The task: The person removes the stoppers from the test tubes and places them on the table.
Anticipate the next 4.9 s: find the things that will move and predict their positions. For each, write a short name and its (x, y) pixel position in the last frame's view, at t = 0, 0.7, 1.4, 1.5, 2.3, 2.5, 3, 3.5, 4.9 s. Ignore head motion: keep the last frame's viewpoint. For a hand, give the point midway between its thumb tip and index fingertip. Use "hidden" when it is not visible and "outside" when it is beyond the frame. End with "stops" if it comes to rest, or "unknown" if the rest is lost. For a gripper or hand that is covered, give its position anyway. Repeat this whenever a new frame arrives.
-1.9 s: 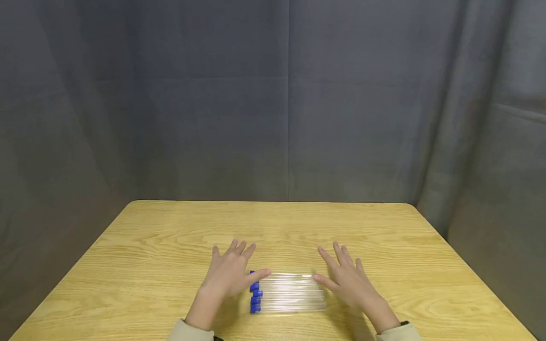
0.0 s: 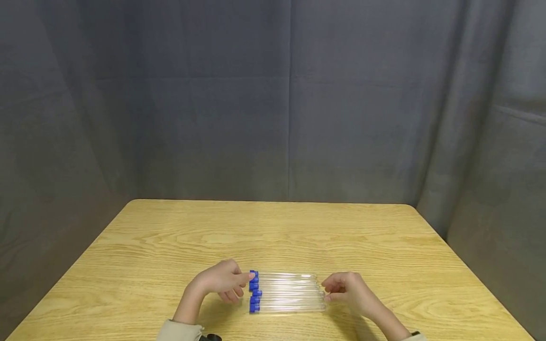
clear test tube: (292, 309) (292, 309) (291, 312) (291, 311) (292, 308) (291, 304) (294, 281) (296, 264) (299, 244)
blue stopper: (254, 309) (254, 309) (252, 310) (252, 309) (254, 305) (254, 300) (257, 268) (258, 253) (261, 237)
left hand: (249, 276) (252, 277) (252, 276) (253, 276) (250, 272) (249, 271) (247, 266) (249, 254) (253, 240)
right hand: (321, 286) (320, 300) (316, 308) (316, 308) (317, 305) (316, 303) (319, 287) (321, 267) (328, 244)

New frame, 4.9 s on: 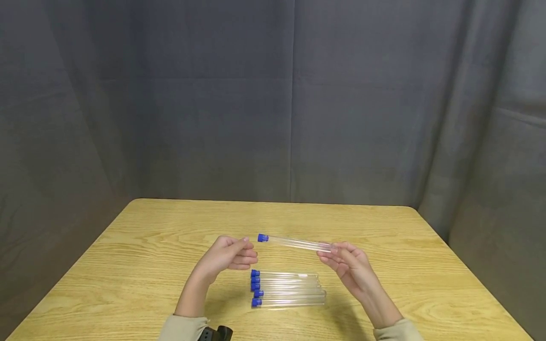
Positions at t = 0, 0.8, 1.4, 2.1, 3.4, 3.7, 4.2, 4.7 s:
clear test tube: (301, 244) (296, 248) (295, 248) (292, 249) (291, 247) (290, 247) (293, 250) (294, 259)
blue stopper: (263, 238) (257, 245) (255, 245) (253, 245) (251, 242) stops
right hand: (330, 245) (325, 245) (321, 244) (316, 244) (317, 244) (318, 243) (319, 248) (319, 255)

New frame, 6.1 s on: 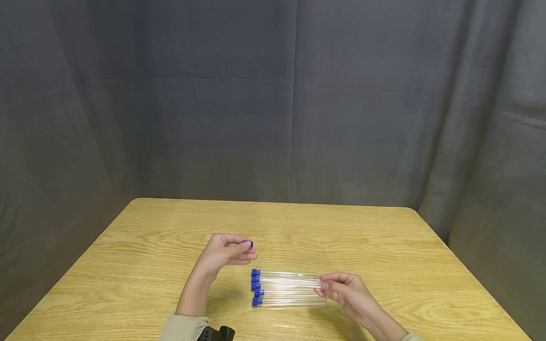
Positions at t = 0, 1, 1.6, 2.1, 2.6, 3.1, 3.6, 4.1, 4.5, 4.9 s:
clear test tube: (293, 282) (293, 298) (293, 304) (292, 306) stops
blue stopper: hidden (249, 245) (249, 246) (248, 246) (247, 246) (248, 252) (250, 255) (250, 264) (248, 272) (248, 284)
right hand: (322, 275) (318, 292) (316, 296) (315, 295) (313, 299) (312, 303) (315, 304) (315, 303) (314, 300) (314, 297)

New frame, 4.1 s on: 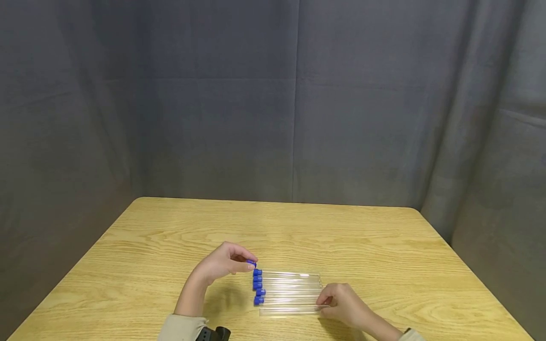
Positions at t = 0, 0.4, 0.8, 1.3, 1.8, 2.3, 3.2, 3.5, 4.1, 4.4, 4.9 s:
blue stopper: (252, 263) (250, 271) (250, 284) (251, 293) (251, 299) (250, 304) (250, 310) stops
left hand: (258, 258) (257, 266) (254, 276) (255, 285) (254, 292) (253, 297) (251, 298) (251, 291) (254, 278) (256, 274) (256, 274)
right hand: (316, 302) (315, 300) (316, 297) (317, 296) (317, 297) (317, 296) stops

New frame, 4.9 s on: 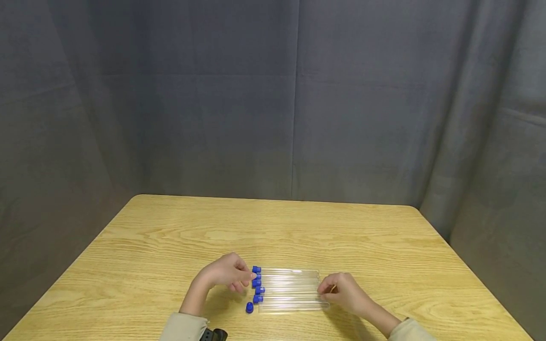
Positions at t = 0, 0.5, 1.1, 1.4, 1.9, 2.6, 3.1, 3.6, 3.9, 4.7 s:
clear test tube: (293, 299) (293, 299) (293, 299) (293, 300) (293, 298) (293, 296) (293, 292) (294, 279) (295, 269) (296, 254)
blue stopper: (258, 299) (258, 299) (257, 299) (257, 299) (257, 300) (257, 299) (258, 297) (258, 279) (260, 266) (260, 250)
left hand: (255, 272) (257, 274) (257, 273) (257, 274) (256, 274) (255, 273) (255, 274) (255, 265) (258, 252) (264, 242)
right hand: (317, 290) (317, 292) (315, 293) (316, 294) (316, 292) (316, 285) (316, 281) (317, 269) (320, 261) (324, 250)

